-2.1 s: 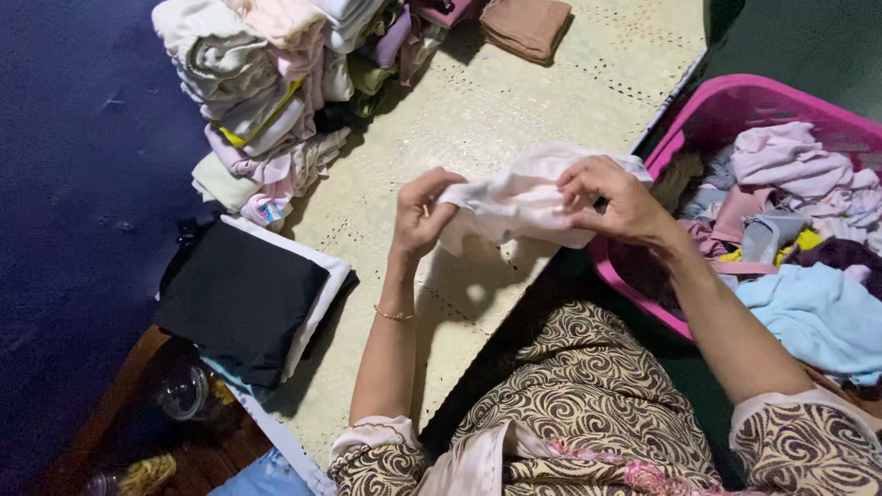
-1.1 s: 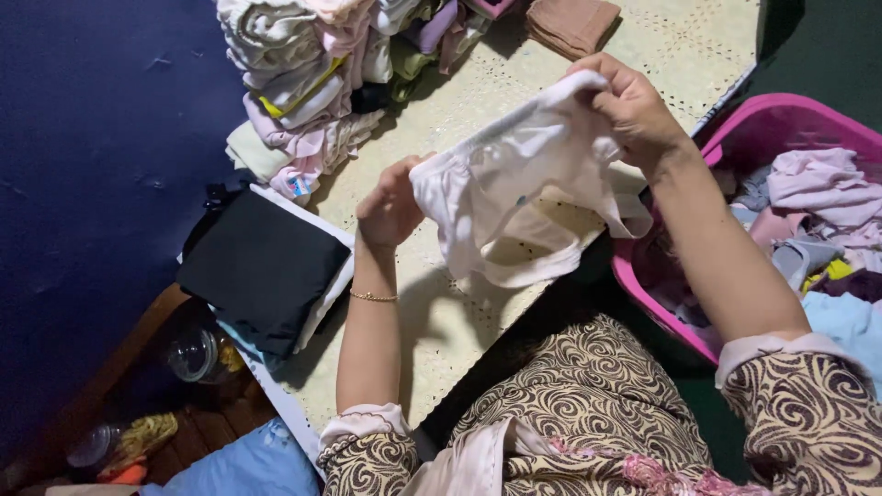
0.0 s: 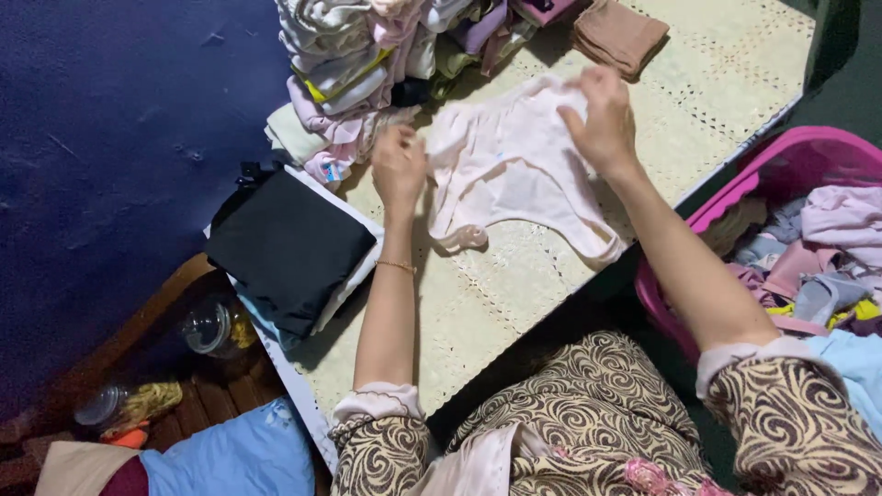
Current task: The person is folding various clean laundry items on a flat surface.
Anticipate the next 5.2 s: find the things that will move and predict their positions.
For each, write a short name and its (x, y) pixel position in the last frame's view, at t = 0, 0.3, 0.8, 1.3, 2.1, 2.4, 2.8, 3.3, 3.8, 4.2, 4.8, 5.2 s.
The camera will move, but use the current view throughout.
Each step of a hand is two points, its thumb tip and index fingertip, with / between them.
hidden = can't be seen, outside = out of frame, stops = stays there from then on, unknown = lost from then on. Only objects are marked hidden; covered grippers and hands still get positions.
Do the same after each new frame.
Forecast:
pale pink cropped undershirt: (513, 163) (521, 153) (518, 166) (502, 161) (505, 153) (522, 158) (512, 161) (481, 170) (489, 165) (515, 167) (520, 179) (520, 171)
left hand: (411, 132)/(408, 126) (445, 156)/(428, 133) (425, 161)/(418, 147) (432, 164)/(422, 145) (491, 187)/(474, 150) (491, 189)/(469, 155) (449, 167)/(422, 141) (440, 168)/(422, 143) (454, 159)/(448, 150) (504, 141)/(496, 126) (513, 154)/(512, 125) (490, 173)/(498, 152)
right hand: (560, 109)/(568, 86) (487, 222)/(478, 203) (500, 262)/(502, 254) (508, 168)/(508, 146) (519, 162)/(522, 134) (577, 111)/(596, 86) (574, 103)/(589, 98) (497, 157)/(496, 140) (497, 161)/(494, 126) (515, 142)/(507, 125) (527, 138)/(530, 128) (569, 174)/(547, 160)

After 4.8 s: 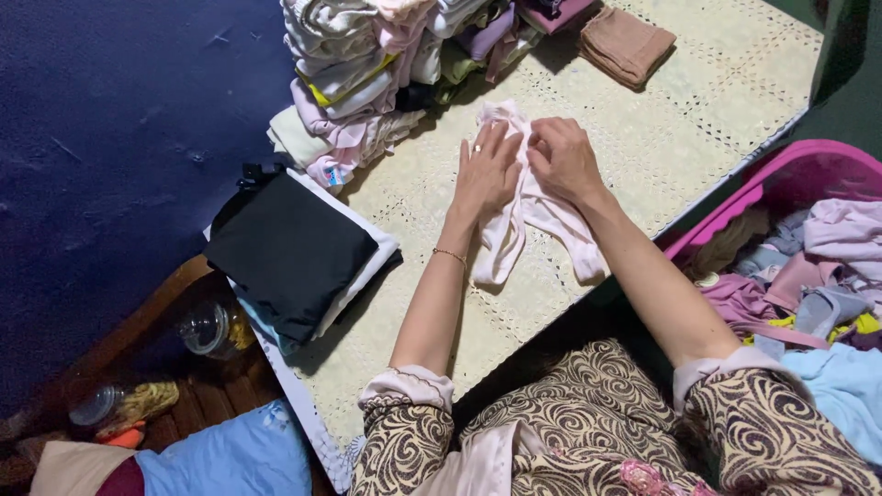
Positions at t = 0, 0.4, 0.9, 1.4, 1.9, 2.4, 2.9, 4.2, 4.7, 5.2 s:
pale pink cropped undershirt: (524, 190) (524, 182) (522, 189) (512, 165) (510, 164) (513, 153) (516, 154) (535, 170) (533, 178) (535, 161)
left hand: (518, 165)/(517, 136) (494, 184)/(503, 162) (500, 254)/(519, 234) (500, 177)/(491, 169) (486, 146)/(479, 135) (517, 179)/(509, 149) (499, 167)/(496, 149) (523, 182)/(515, 162) (511, 169)/(505, 152) (496, 155)/(488, 135)
right hand: (532, 149)/(535, 140) (572, 186)/(551, 171) (554, 233)/(540, 219) (542, 185)/(528, 171) (530, 148)/(537, 142) (532, 214)/(513, 188) (532, 133)/(532, 119) (529, 174)/(532, 133) (537, 169)/(541, 134) (552, 144)/(553, 105)

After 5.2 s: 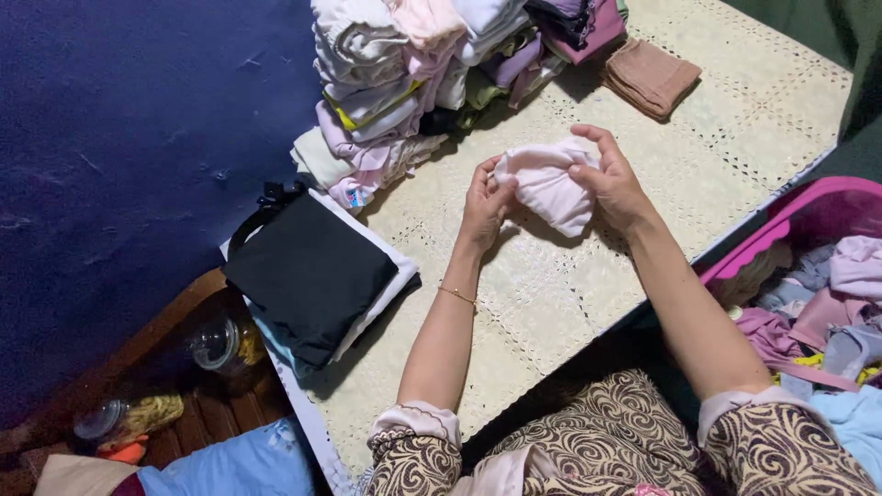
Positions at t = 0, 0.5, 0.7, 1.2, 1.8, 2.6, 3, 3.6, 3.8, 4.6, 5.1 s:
pale pink cropped undershirt: (551, 185) (562, 155) (560, 101) outside outside outside stops
light blue tank top: (848, 416) (848, 416) (848, 416) (848, 416) (848, 416) (848, 416) (848, 416) outside outside outside outside
left hand: (514, 178)/(506, 158) (514, 178)/(507, 160) (516, 178)/(508, 164) (516, 177)/(516, 167) (519, 180)/(521, 172) (528, 179)/(529, 171) (531, 174)/(533, 168) (746, 286)/(762, 268) (730, 317)/(745, 303) (710, 326)/(709, 302) (711, 324)/(709, 301)
right hand: (570, 169)/(572, 132) (584, 137)/(607, 125) (592, 91)/(605, 96) outside outside (689, 229)/(702, 211) (776, 360)/(811, 328) (792, 438)/(852, 366) (821, 413)/(831, 379) (792, 281)/(841, 255) (837, 367)/outside

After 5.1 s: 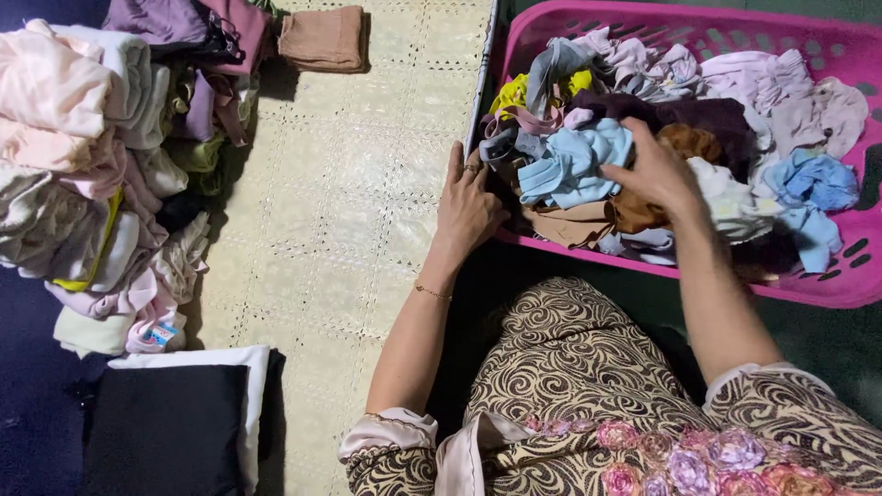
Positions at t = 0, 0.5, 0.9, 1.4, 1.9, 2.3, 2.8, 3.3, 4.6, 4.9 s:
light blue tank top: (579, 163) (573, 155) (459, 152) (381, 200) (347, 225) (379, 220) (377, 219) (344, 218) (333, 258) (298, 235)
pale lavender garment: hidden hidden (450, 267) (444, 236) (337, 324) stops
left hand: (507, 215)/(494, 199) (511, 204)/(503, 191) (445, 192)/(458, 150) (330, 191)/(369, 171) (275, 223)/(334, 185) (273, 239)/(285, 231) (368, 263)/(349, 245) (258, 261)/(267, 259) (232, 307)/(243, 293) (177, 291)/(152, 282)
right hand: (602, 173)/(625, 132) (593, 146)/(610, 121) (464, 191)/(467, 147) (476, 191)/(453, 171) (403, 214)/(387, 174) (365, 136)/(367, 133) (376, 163)/(372, 126) (413, 104)/(410, 100) (405, 100)/(395, 109) (353, 88)/(352, 78)

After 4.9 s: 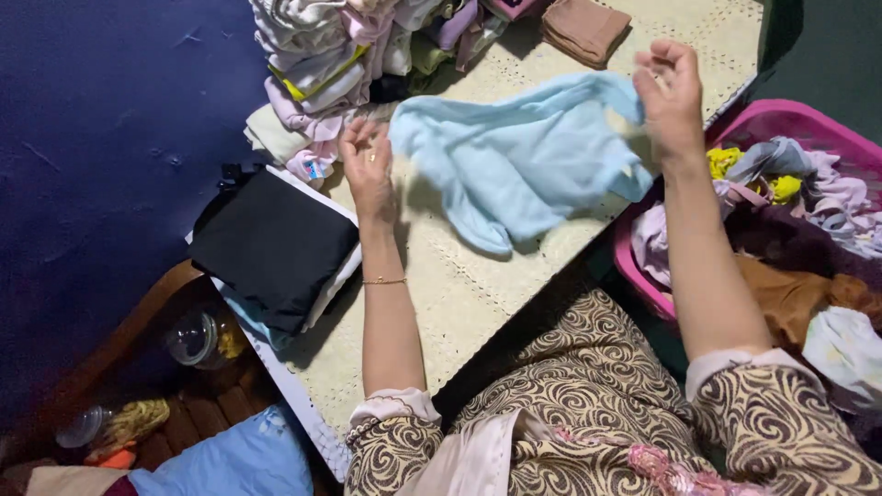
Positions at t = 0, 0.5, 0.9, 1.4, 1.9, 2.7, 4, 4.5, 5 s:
light blue tank top: (521, 158) (528, 163) (522, 169) (528, 228) (523, 200) (510, 191) (511, 164) (505, 165) (508, 172)
left hand: (386, 140)/(371, 120) (489, 205)/(459, 214) (415, 193)/(404, 177) (466, 179)/(452, 171) (403, 136)/(405, 132) (391, 145)/(396, 139) (460, 213)/(445, 170) (432, 265)/(433, 250) (418, 227)/(421, 217)
right hand: (647, 68)/(651, 60) (594, 171)/(607, 146) (664, 161)/(655, 151) (561, 194)/(560, 175) (585, 89)/(587, 85) (554, 109)/(569, 103) (630, 87)/(635, 69) (599, 212)/(585, 191) (598, 173)/(594, 159)

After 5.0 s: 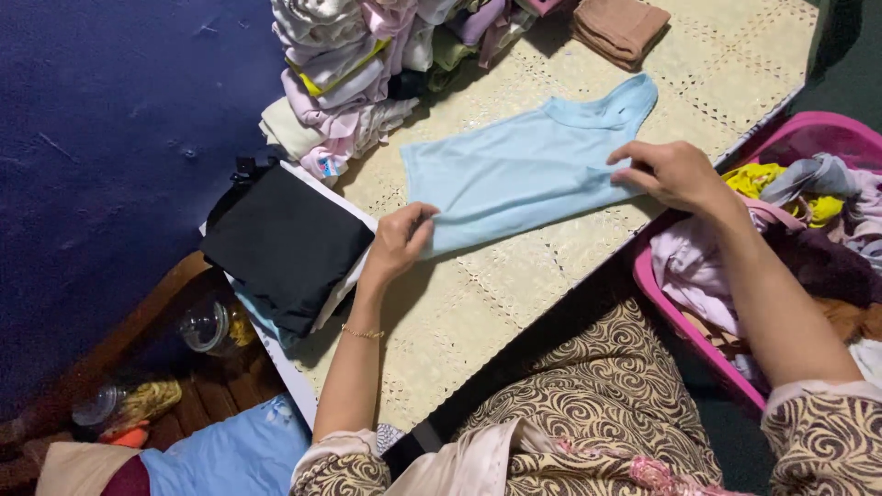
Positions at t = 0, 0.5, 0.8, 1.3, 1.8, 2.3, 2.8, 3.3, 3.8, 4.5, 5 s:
light blue tank top: (524, 172) (530, 173) (528, 168) (530, 186) (540, 181) (542, 187) (490, 196) (498, 189) (501, 189) (476, 202) (481, 209)
left hand: (430, 224)/(433, 214) (425, 208)/(422, 182) (421, 158)/(415, 126) (408, 194)/(413, 181) (485, 199)/(468, 160) (578, 237)/(571, 172) (471, 155)/(472, 143) (501, 213)/(500, 184) (499, 212)/(505, 195) (452, 180)/(440, 168) (476, 210)/(462, 171)
right hand: (616, 177)/(613, 162) (651, 156)/(653, 120) (581, 113)/(585, 89) (607, 144)/(603, 135) (601, 158)/(609, 122) (649, 189)/(652, 148) (519, 176)/(517, 153) (550, 172)/(572, 147) (523, 166)/(520, 132) (464, 245)/(464, 190) (493, 203)/(494, 162)

